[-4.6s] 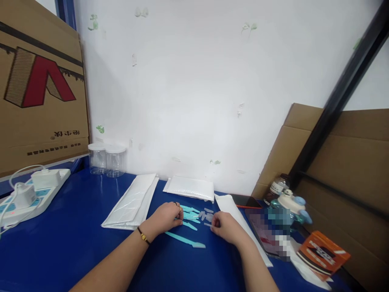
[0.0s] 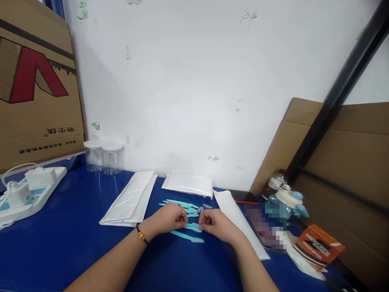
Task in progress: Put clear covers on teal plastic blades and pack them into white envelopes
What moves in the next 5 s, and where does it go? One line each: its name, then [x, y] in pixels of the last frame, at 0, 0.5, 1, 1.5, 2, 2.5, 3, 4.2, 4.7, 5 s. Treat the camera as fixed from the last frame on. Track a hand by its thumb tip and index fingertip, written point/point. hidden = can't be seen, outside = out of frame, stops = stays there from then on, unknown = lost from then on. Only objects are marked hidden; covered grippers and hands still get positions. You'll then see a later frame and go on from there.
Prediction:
left hand: [185, 225]/[186, 226] [180, 218]/[179, 216] [179, 217]/[178, 218] [181, 216]/[180, 217] [180, 215]/[180, 216] [182, 220]/[183, 222] [179, 213]/[179, 212] [182, 215]/[183, 219] [178, 210]/[178, 209] [179, 209]/[177, 211]
right hand: [202, 228]/[201, 228] [212, 219]/[212, 217] [210, 221]/[210, 220] [206, 223]/[205, 223] [205, 223]/[204, 223] [203, 225]/[202, 225] [212, 214]/[210, 213] [201, 218]/[198, 220] [213, 214]/[212, 214] [214, 214]/[213, 215]

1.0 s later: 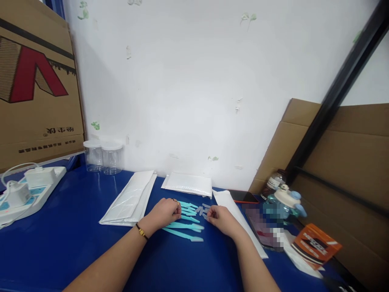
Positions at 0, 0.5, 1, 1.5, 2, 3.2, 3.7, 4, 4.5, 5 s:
left hand: [179, 216]/[178, 218] [181, 215]/[179, 216] [180, 215]/[179, 215] [182, 220]/[183, 221] [179, 213]/[178, 212] [182, 215]/[182, 219] [178, 210]/[178, 209] [178, 208]/[177, 210] [181, 204]/[180, 207] [184, 210]/[183, 212]
right hand: [210, 220]/[209, 220] [205, 223]/[204, 223] [204, 222]/[204, 222] [203, 224]/[201, 225] [211, 214]/[209, 212] [201, 218]/[198, 219] [212, 213]/[212, 214] [214, 214]/[212, 215] [206, 208]/[204, 210] [200, 213]/[197, 214]

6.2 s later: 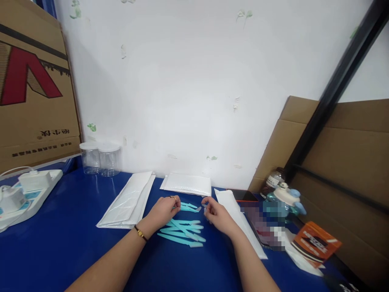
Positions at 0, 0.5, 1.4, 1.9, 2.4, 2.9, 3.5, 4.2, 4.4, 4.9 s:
right hand: [207, 214]/[202, 208] [202, 210]/[203, 212] [199, 213]/[200, 212] [205, 213]/[199, 208] [205, 218]/[203, 218] [200, 216]/[199, 217] [208, 207]/[206, 208] [205, 210]/[207, 209] [204, 211]/[206, 211] [202, 212]/[203, 212]

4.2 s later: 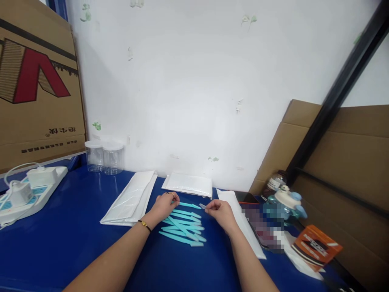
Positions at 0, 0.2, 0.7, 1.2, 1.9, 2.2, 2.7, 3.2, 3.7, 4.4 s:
bunch of teal plastic blades: [184, 227] [184, 227] [184, 227] [188, 227] [196, 218] [200, 219] [202, 213] [201, 226] [225, 228] [263, 221]
white padded envelope: [242, 222] [242, 222] [242, 222] [242, 222] [242, 222] [242, 222] [242, 222] [242, 222] [242, 222] [226, 233]
left hand: [178, 202]/[178, 204] [178, 202]/[178, 204] [179, 205]/[179, 206] [180, 246]/[190, 211] [187, 227]/[188, 219] [192, 227]/[192, 219] [209, 216]/[208, 221] [214, 226]/[209, 236] [230, 245]/[222, 247] [239, 276]/[229, 259]
right hand: [206, 210]/[208, 210] [205, 211]/[207, 211] [203, 212]/[204, 212] [210, 202]/[209, 201] [215, 195]/[206, 197] [215, 194]/[204, 199] [210, 192]/[205, 182] [210, 208]/[208, 187] [223, 210]/[216, 219] [266, 209]/[266, 206]

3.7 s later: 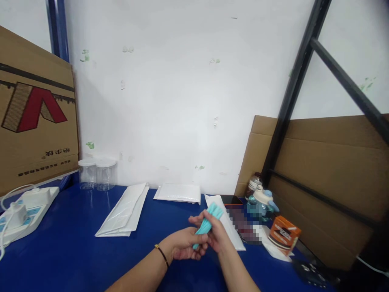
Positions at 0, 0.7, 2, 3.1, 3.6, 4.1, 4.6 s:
bunch of teal plastic blades: [206, 225] [240, 217] [237, 201] hidden hidden hidden hidden
white padded envelope: [227, 222] [212, 233] [195, 234] [185, 216] [182, 217] [194, 211] [175, 248]
left hand: [209, 237]/[205, 242] [218, 263]/[212, 252] [207, 243]/[202, 201] [196, 212]/[180, 190] [195, 212]/[173, 191] [192, 209]/[194, 201] [194, 218]/[198, 226]
right hand: [205, 210]/[200, 218] [243, 207]/[243, 204] [240, 192]/[239, 191] [196, 192]/[194, 180] [200, 188]/[204, 184] [203, 180]/[205, 180] [195, 210]/[188, 204]

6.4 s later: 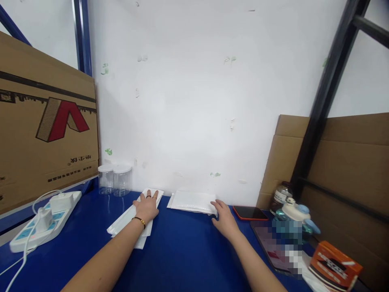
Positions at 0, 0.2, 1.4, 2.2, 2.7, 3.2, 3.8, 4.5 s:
white padded envelope: [135, 215] [134, 214] [158, 214] stops
white padded envelope: [193, 201] [193, 200] [231, 219] [210, 210] [210, 205] [194, 220] [176, 218] [147, 198]
bunch of teal plastic blades: hidden hidden hidden hidden hidden [222, 227] [217, 238] [210, 247]
left hand: [156, 210]/[157, 192] [162, 208]/[157, 189] [213, 231]/[221, 203] [202, 216]/[212, 204] [209, 207]/[216, 205] [179, 231]/[191, 210] [165, 223]/[180, 208] [148, 207]/[164, 193]
right hand: [217, 219]/[211, 204] [215, 213]/[208, 205] [246, 216]/[244, 206] [231, 216]/[227, 215] [225, 217]/[220, 216] [232, 215]/[228, 224] [230, 223]/[229, 231] [222, 224]/[222, 235]

